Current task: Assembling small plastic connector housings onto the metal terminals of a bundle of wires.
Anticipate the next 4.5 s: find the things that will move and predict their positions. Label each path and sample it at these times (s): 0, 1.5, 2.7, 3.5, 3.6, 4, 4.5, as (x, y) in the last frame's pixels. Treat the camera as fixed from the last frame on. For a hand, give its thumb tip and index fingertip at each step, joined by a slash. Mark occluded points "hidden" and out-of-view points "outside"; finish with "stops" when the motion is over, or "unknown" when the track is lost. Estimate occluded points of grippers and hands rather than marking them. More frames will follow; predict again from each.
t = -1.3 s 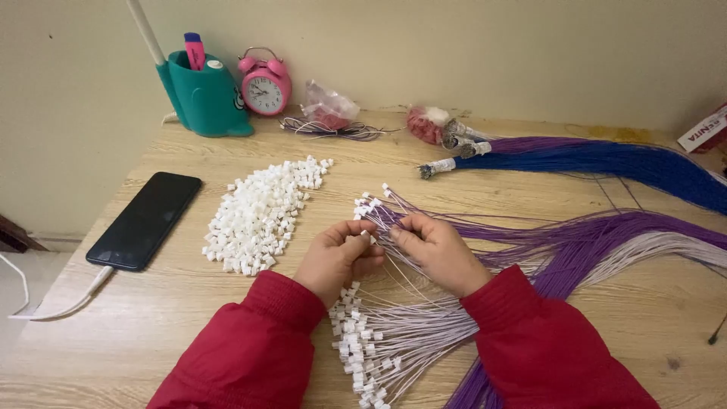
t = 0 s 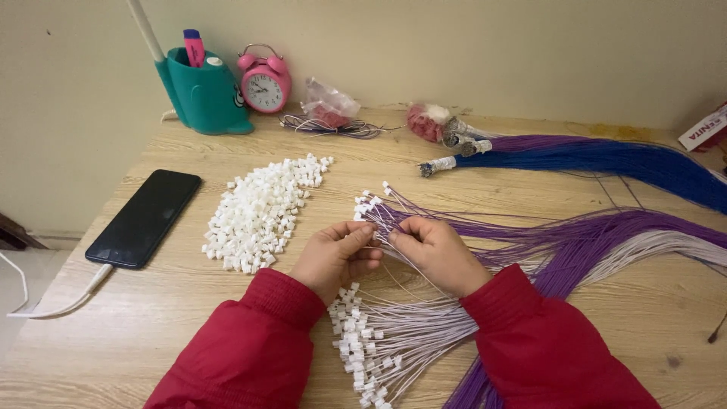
white connector on a white wire: (373, 231) (375, 233) (375, 232) (377, 232) (380, 226) (376, 202) hidden
small bunch of purple wires: (393, 231) (393, 230) (393, 232) (390, 231) (392, 225) (401, 211) (392, 234)
left hand: (370, 228)/(374, 229) (372, 232)/(379, 231) (374, 230)/(379, 231) (374, 230)/(378, 233) (372, 226)/(374, 225) (376, 230)/(378, 227) (389, 240)/(386, 231)
right hand: (394, 241)/(392, 247) (395, 238)/(396, 240) (390, 246)/(392, 242) (389, 243)/(386, 239) (395, 232)/(392, 226) (407, 215)/(398, 214) (391, 249)/(380, 249)

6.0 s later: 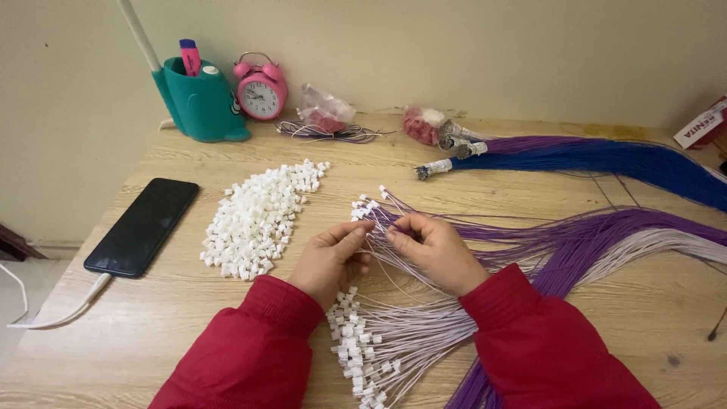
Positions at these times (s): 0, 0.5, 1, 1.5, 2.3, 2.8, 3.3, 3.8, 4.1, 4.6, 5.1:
small bunch of purple wires: (389, 228) (387, 231) (386, 231) (389, 229) (384, 235) (383, 242) (388, 223) (386, 224) (386, 229) stops

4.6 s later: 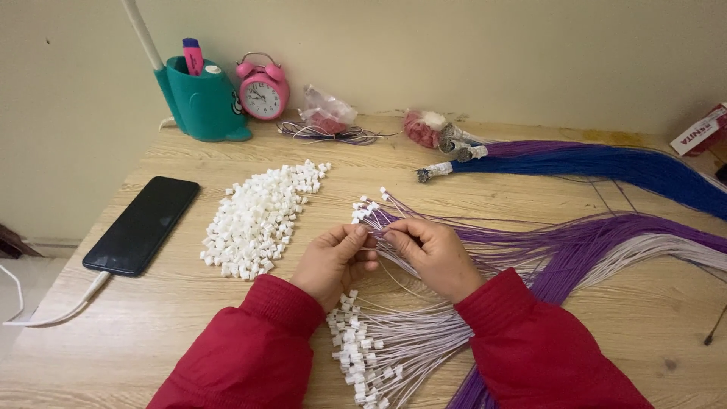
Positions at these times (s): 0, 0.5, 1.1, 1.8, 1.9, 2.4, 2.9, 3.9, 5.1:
left hand: (363, 227)/(371, 236) (368, 229)/(370, 238) (368, 229)/(373, 237) (371, 230)/(371, 241) (370, 231)/(372, 241) (371, 241)/(374, 233) stops
right hand: (389, 230)/(380, 232) (387, 235)/(380, 231) (390, 226)/(384, 227) (383, 244)/(381, 241) (383, 242)/(382, 241) (387, 235)/(387, 236) (388, 234)/(388, 237) (388, 250)/(389, 247) (387, 250)/(387, 248)

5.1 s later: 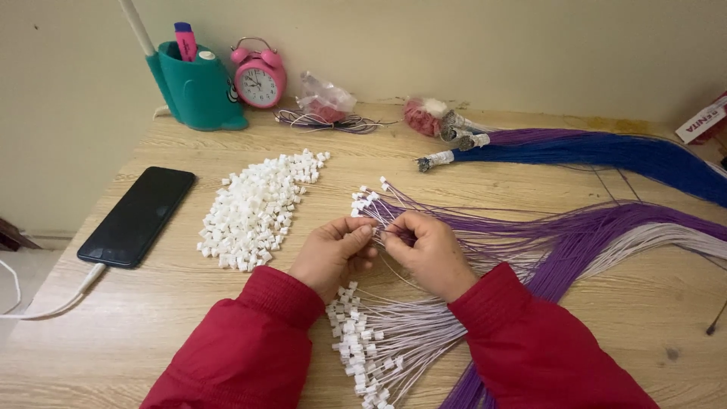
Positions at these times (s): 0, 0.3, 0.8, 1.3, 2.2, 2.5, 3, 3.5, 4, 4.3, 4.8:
white connector on a white wire: hidden hidden hidden (350, 225) (352, 221) (356, 222) (350, 223) (359, 228) (357, 228) (361, 228) (365, 229)
small bunch of purple wires: (386, 231) (384, 230) (385, 231) (388, 215) (388, 222) (387, 223) (385, 225) stops
left hand: (369, 229)/(374, 226) (370, 228)/(375, 226) (370, 229)/(376, 227) (366, 225)/(365, 219) (359, 223)/(366, 216) (362, 224)/(369, 217) (365, 231)/(366, 220) (363, 233)/(357, 227) (356, 211)/(357, 226) (359, 225)/(360, 219) (366, 237)/(372, 220)
right hand: (387, 241)/(387, 238) (386, 239)/(385, 236) (384, 237)/(384, 236) (393, 216)/(387, 223) (388, 223)/(382, 222) (390, 225)/(385, 224) (389, 227)/(383, 226) stops

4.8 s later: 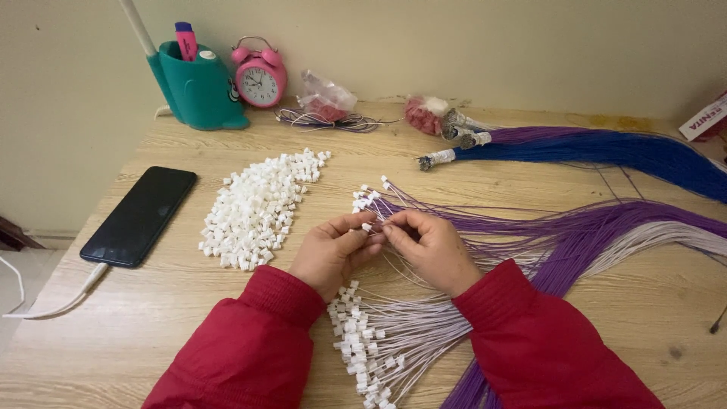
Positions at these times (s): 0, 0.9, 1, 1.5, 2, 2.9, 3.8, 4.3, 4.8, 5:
white connector on a white wire: (367, 227) (368, 226) (369, 226) (371, 226) (371, 227) (374, 227) (387, 186) hidden hidden hidden
white connector on a white wire: hidden hidden hidden hidden hidden hidden (348, 221) (355, 223) (364, 221) (367, 222)
small bunch of purple wires: (385, 226) (386, 228) (386, 228) (386, 228) (387, 229) (386, 232) (408, 201) (387, 219) stops
left hand: (368, 236)/(373, 218) (366, 225)/(370, 219) (366, 225)/(370, 219) (367, 225)/(373, 221) (365, 226)/(372, 222) (370, 224)/(373, 224) (361, 221)/(361, 213) (365, 227)/(373, 218) (364, 222)/(376, 211) (366, 227)/(373, 212)
right hand: (390, 228)/(381, 226) (388, 232)/(383, 230) (387, 234)/(384, 231) (389, 234)/(388, 232) (385, 235)/(387, 233) (388, 231)/(389, 232) (414, 202)/(404, 197) (394, 222)/(386, 221) stops

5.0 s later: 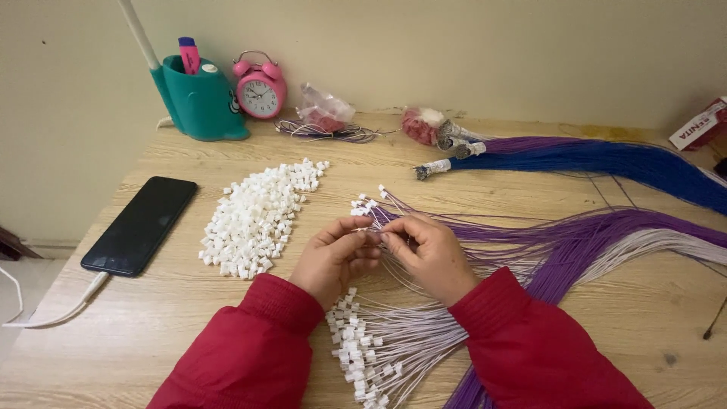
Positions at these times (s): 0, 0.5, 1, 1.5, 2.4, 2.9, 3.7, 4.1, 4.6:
right hand: (388, 235)/(382, 231) (387, 236)/(384, 232) (385, 240)/(386, 238) (383, 242)/(384, 245) stops

